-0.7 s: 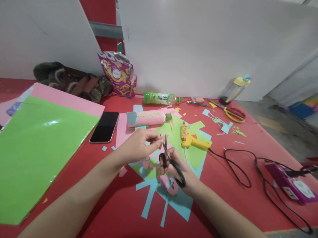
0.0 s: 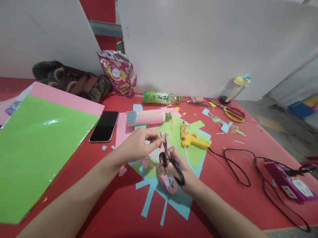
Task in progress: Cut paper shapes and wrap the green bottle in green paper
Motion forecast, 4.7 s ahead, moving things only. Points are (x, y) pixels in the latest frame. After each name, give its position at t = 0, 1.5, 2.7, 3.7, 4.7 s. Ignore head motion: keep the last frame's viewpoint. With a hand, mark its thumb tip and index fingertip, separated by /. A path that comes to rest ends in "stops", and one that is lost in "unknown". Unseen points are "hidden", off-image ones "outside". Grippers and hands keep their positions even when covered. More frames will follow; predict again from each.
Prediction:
left hand: (163, 141)/(159, 148) (160, 143)/(153, 152) (163, 143)/(157, 153) (165, 141)/(156, 152) (167, 141)/(162, 155)

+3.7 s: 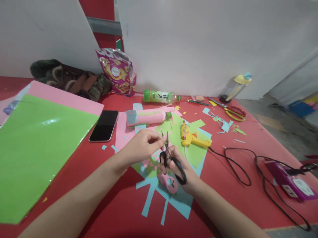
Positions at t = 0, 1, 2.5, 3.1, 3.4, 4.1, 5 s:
black-handled scissors: (168, 156) (172, 155) (173, 158) (171, 157) (170, 156) (185, 149) (188, 147)
small pink paper piece: (164, 139) (168, 139) (168, 140) (168, 140) (168, 139) (171, 151) (174, 151)
left hand: (165, 141)/(157, 151) (168, 141)/(163, 155) (168, 144)/(162, 157) (167, 143)/(161, 156) (167, 142)/(161, 155) (167, 155)/(158, 162) (164, 155)/(165, 161)
right hand: (171, 162)/(171, 159) (173, 161)/(172, 159) (171, 163)/(172, 161) (167, 161)/(173, 161) (164, 163)/(172, 160) (170, 155)/(182, 149) (175, 151)/(187, 149)

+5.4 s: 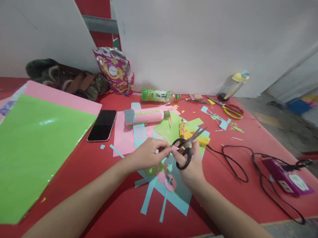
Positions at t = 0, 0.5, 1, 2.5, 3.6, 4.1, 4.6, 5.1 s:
black-handled scissors: (187, 145) (172, 149) (164, 157) (178, 147) (182, 147) (183, 147) (167, 156) (165, 157)
small pink paper piece: (174, 148) (159, 135) (161, 140) (165, 152) (165, 154) (166, 152) (153, 132) (160, 140)
left hand: (172, 149)/(165, 159) (159, 134)/(153, 144) (160, 140)/(151, 149) (160, 151)/(153, 161) (165, 153)/(157, 164) (159, 151)/(153, 157) (150, 131)/(149, 138) (157, 140)/(152, 148)
right hand: (173, 149)/(185, 146) (172, 156)/(174, 151) (169, 169)/(167, 157) (167, 154)/(178, 149) (169, 153)/(184, 146) (169, 151)/(183, 145) (167, 160)/(168, 153) (169, 167)/(167, 155)

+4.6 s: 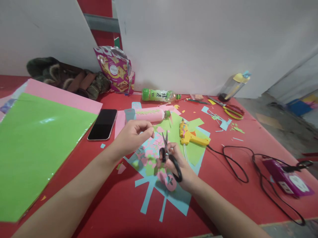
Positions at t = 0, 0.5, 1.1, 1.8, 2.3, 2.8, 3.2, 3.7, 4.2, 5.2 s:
small pink paper piece: (154, 132) (160, 140) (161, 140) (161, 140) (160, 139) (159, 140) (158, 140) (162, 140) (165, 140) (167, 143)
left hand: (151, 130)/(150, 138) (157, 140)/(152, 148) (158, 141)/(152, 148) (156, 141)/(151, 148) (156, 140)/(150, 148) (155, 141)/(149, 148) (154, 141)/(147, 148) (158, 141)/(154, 149) (161, 140)/(159, 150) (164, 143)/(162, 153)
right hand: (168, 160)/(169, 153) (170, 167)/(168, 155) (170, 166)/(167, 155) (169, 164)/(168, 155) (168, 166)/(168, 157) (166, 168)/(167, 157) (164, 169)/(167, 157) (170, 164)/(168, 155) (171, 161)/(171, 155) (168, 160)/(170, 157)

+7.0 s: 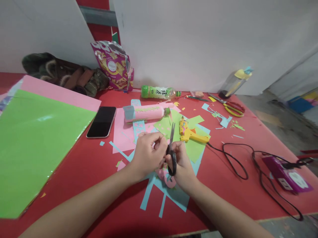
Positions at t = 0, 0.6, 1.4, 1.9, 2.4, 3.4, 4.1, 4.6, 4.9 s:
black-handled scissors: (171, 151) (184, 141) (179, 145) (163, 150) (161, 154) (160, 149) stops
yellow hot glue gun: (189, 134) (189, 134) (189, 134) (189, 134) (189, 134) (187, 134) (190, 129) (159, 139) (152, 141)
small pink paper piece: (167, 142) (170, 143) (166, 147) (143, 142) (137, 144) (134, 138) (134, 136) (131, 136) (131, 136)
left hand: (163, 139)/(159, 151) (168, 145)/(162, 155) (168, 147)/(163, 151) (143, 142)/(141, 145) (135, 144)/(136, 147) (133, 136)/(133, 140) (132, 135)/(132, 138) stops
right hand: (167, 152)/(174, 152) (173, 144)/(185, 140) (168, 148)/(180, 142) (168, 153)/(167, 146) (170, 157)/(163, 149) (198, 141)/(195, 132) (195, 135)/(187, 128) (170, 143)/(165, 142) (164, 146)/(161, 147)

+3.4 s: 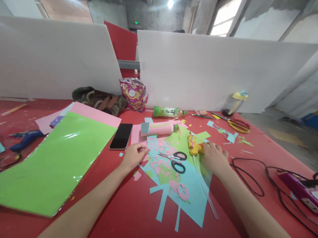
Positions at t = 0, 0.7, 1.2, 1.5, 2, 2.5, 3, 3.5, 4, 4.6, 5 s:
yellow hot glue gun: (195, 147) (197, 141) (174, 148) (169, 149) (168, 150) (168, 150) (168, 152) (168, 150) (187, 143) (189, 145) (189, 146)
right hand: (206, 155)/(202, 146) (202, 147)/(194, 141) (180, 155)/(176, 154) (176, 157)/(172, 158) (177, 158)/(171, 159) (176, 158)/(171, 158) (177, 160)/(171, 158) (173, 160)/(171, 157) (184, 151)/(184, 151) (186, 154)/(190, 158) (186, 153)/(186, 154)

